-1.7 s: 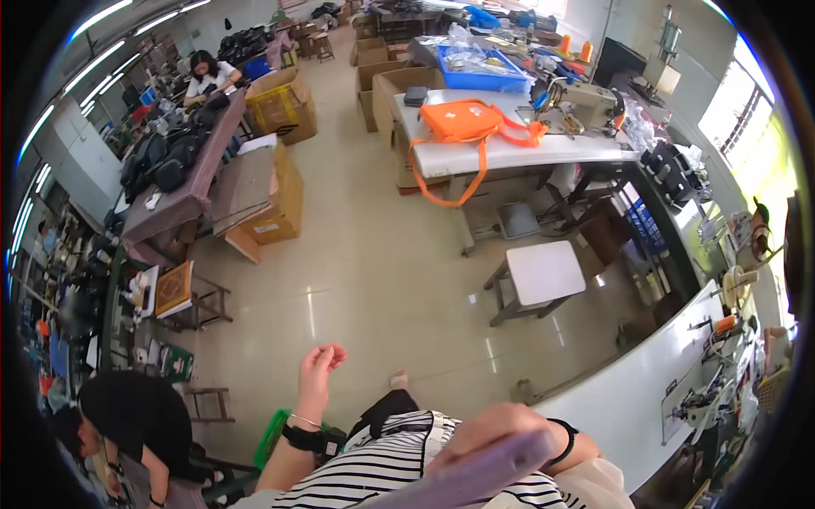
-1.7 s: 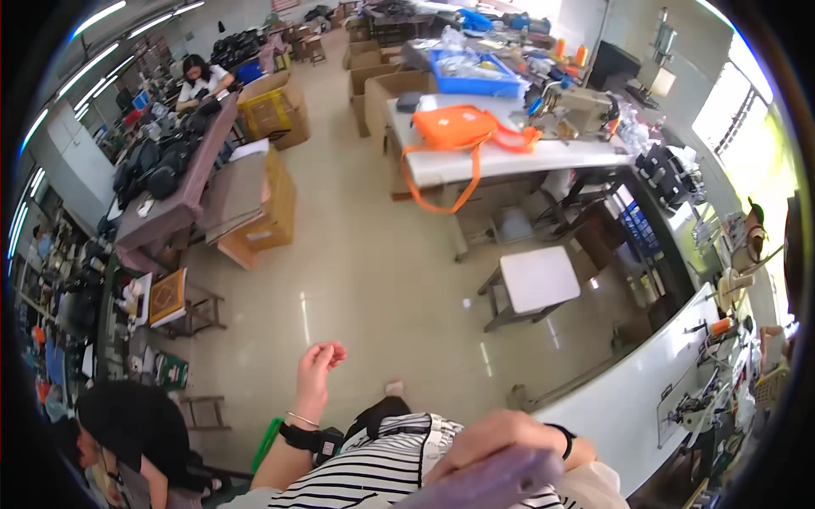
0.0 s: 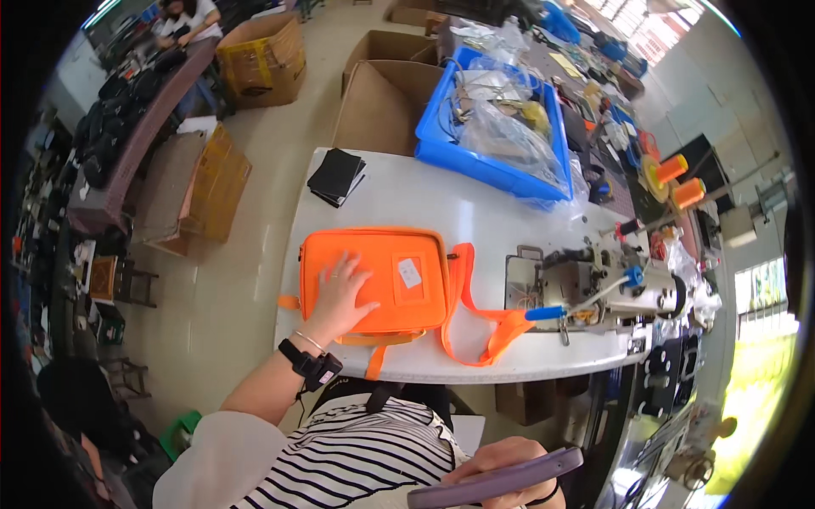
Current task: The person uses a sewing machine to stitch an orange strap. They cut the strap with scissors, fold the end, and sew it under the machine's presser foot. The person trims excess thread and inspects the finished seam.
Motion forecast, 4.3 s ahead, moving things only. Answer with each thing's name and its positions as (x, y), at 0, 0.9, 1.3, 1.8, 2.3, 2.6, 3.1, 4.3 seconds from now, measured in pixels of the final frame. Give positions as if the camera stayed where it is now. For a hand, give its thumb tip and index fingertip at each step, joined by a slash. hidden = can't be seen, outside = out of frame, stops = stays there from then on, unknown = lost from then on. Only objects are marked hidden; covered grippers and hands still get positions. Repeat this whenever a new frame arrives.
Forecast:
orange first-aid bag: (374, 280) (379, 289) (379, 289) (379, 289) (379, 285) (375, 283) (364, 298) (371, 284)
smartphone in purple case: (497, 481) (524, 418) (565, 445) (562, 418) (567, 399) (564, 419) (527, 454) (561, 432)
left hand: (374, 306)/(368, 276) (434, 352)/(428, 331) (409, 363)/(399, 348) (417, 337)/(406, 329) (434, 317)/(420, 296) (432, 316)/(426, 294) (387, 351)/(395, 344) (376, 336)/(374, 321)
right hand: (472, 501)/(468, 479) (511, 443)/(506, 432) (542, 465)/(542, 460) (545, 444)/(544, 435) (546, 428)/(544, 416) (538, 441)/(540, 433) (519, 473)/(514, 463) (534, 456)/(531, 446)

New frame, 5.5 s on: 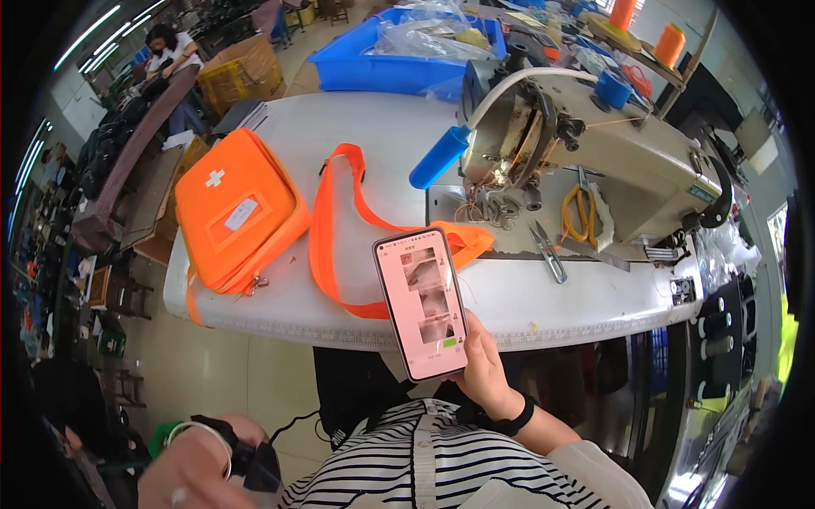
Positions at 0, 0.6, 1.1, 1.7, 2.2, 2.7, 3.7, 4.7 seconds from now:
orange webbing strap: (363, 235) (363, 235) (363, 235) (363, 235) (363, 235) (363, 235) (363, 235) (426, 250)
smartphone in purple case: (422, 304) (435, 298) (513, 317) (613, 255) (367, 329) (218, 315) (251, 283) (243, 280)
right hand: (471, 333)/(435, 308) (474, 326)/(448, 302) (545, 336)/(522, 325) (636, 262)/(617, 270) (413, 324)/(388, 325) (219, 309)/(227, 320) (277, 282)/(287, 278) (492, 315)/(489, 296)

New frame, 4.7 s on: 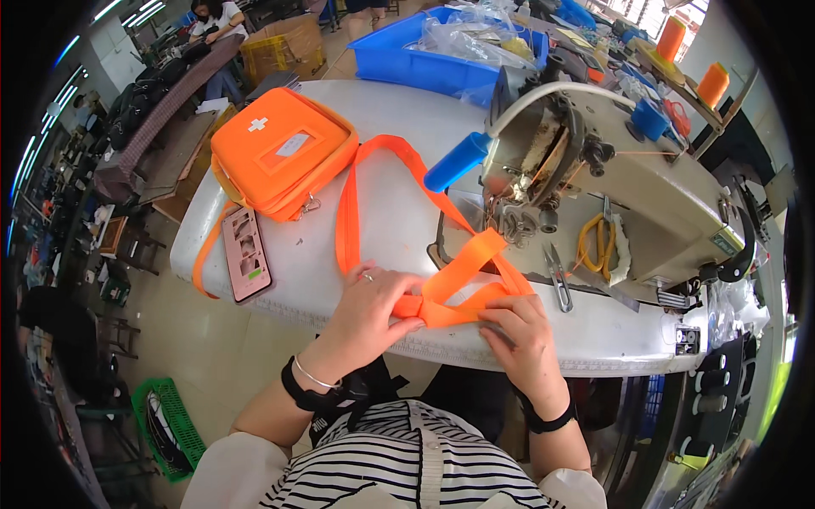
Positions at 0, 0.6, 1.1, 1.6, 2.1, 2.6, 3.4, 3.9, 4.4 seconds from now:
orange webbing strap: (433, 255) (427, 269) (421, 273) (418, 265) (426, 272) (421, 271) (428, 280) (416, 260) (413, 262)
left hand: (418, 321)/(417, 285) (387, 326)/(388, 304) (365, 330)/(358, 320) (441, 323)/(452, 277) (428, 312)/(464, 293) (427, 310)/(449, 277) (449, 285)/(456, 242) (463, 295)/(470, 291) (456, 304)/(466, 295)
right hand: (489, 333)/(489, 313) (487, 345)/(491, 327) (503, 332)/(509, 316) (484, 317)/(492, 301) (496, 312)/(500, 281) (488, 309)/(487, 290) (492, 306)/(494, 293) (483, 309)/(482, 298) (507, 308)/(515, 287)

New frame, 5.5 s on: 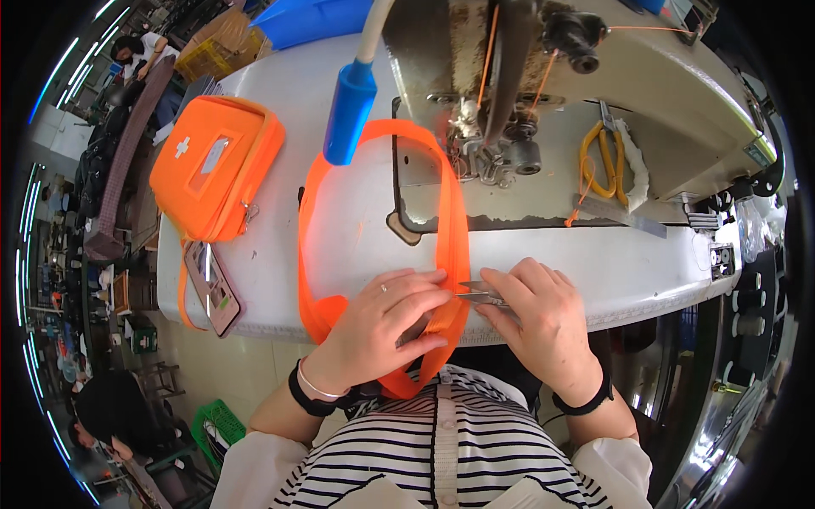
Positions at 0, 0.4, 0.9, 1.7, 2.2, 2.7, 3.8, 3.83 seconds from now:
left hand: (441, 340)/(448, 298) (447, 334)/(448, 309) (437, 315)/(447, 305) (438, 316)/(450, 305) (433, 314)/(448, 308) stops
right hand: (488, 310)/(493, 278) (497, 312)/(496, 278) (500, 313)/(494, 284) (505, 318)/(489, 288) (502, 322)/(490, 298) (499, 323)/(482, 295) stops

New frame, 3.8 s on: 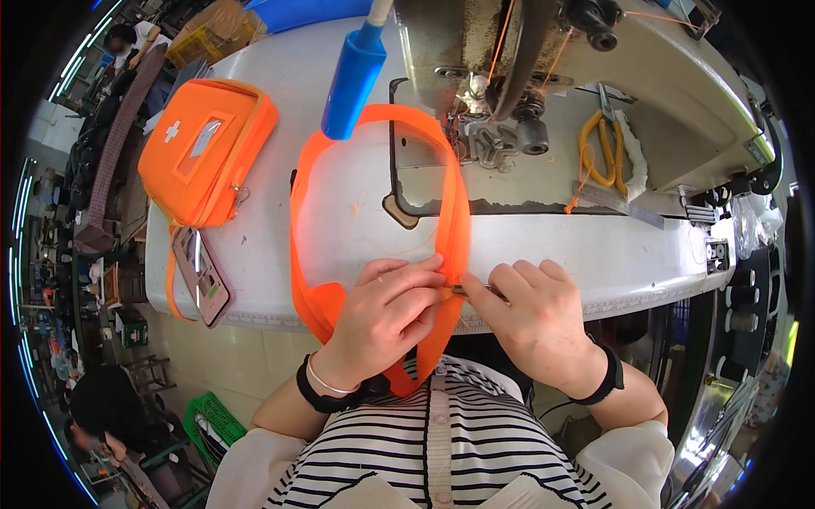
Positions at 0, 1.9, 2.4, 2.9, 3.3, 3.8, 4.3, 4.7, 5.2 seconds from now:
orange webbing strap: (379, 249) (370, 233) (373, 236) (388, 246) (371, 249) (371, 252) (360, 259) (356, 268) (367, 274)
metal thread snips: (471, 290) hidden hidden (489, 281) (471, 296) (449, 295) (563, 239) (568, 217) (568, 217)
left hand: (427, 300)/(436, 297) (470, 276)/(459, 271) (471, 280)/(460, 274) (453, 300)/(450, 285) (428, 320)/(432, 309) (419, 328)/(420, 320) (420, 318)/(411, 306) (376, 275)/(371, 263) (343, 280)/(334, 269)
right hand: (492, 313)/(476, 281) (475, 290)/(470, 273) (484, 285)/(475, 268) (490, 291)/(482, 263) (477, 311)/(471, 278) (464, 313)/(457, 284) (557, 249)/(557, 213) (586, 245)/(583, 188) (438, 347)/(431, 332)

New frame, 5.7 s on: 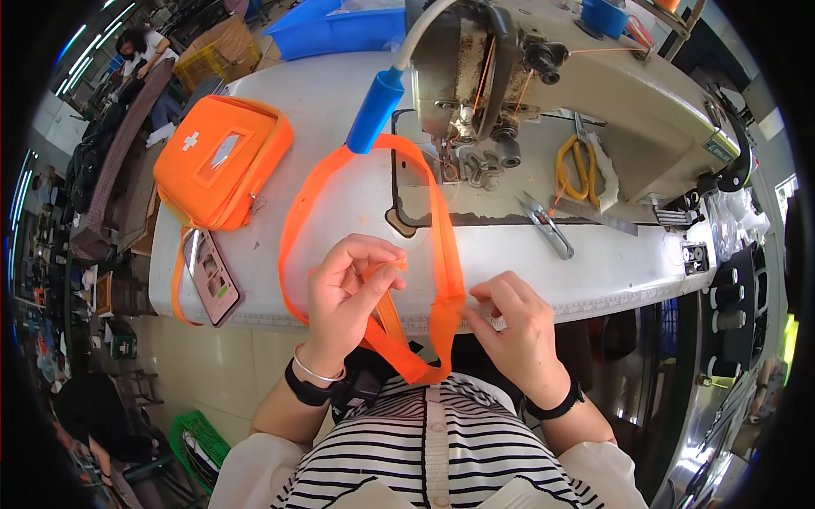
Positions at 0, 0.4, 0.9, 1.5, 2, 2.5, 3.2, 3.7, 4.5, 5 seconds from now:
orange webbing strap: (378, 267) (373, 268) (392, 258) (348, 257) (363, 249) (362, 240) (355, 241) (343, 224) (343, 236) (342, 238)
left hand: (393, 266)/(390, 260) (371, 248)/(365, 235) (397, 357)/(386, 337) (387, 327)/(377, 301) (355, 327)/(365, 310) (312, 309)/(318, 290) (314, 282)/(293, 255) (406, 267)/(420, 226) (334, 291)/(329, 266) (310, 288)/(327, 267)
right hand: (470, 309)/(479, 294) (464, 278)/(466, 251) (442, 273)/(449, 269) (458, 324)/(455, 310) (469, 237)/(455, 230) (462, 254)/(445, 246) (455, 257)/(444, 242) (448, 259)/(441, 245) (471, 250)/(464, 234) (462, 253)/(455, 236)

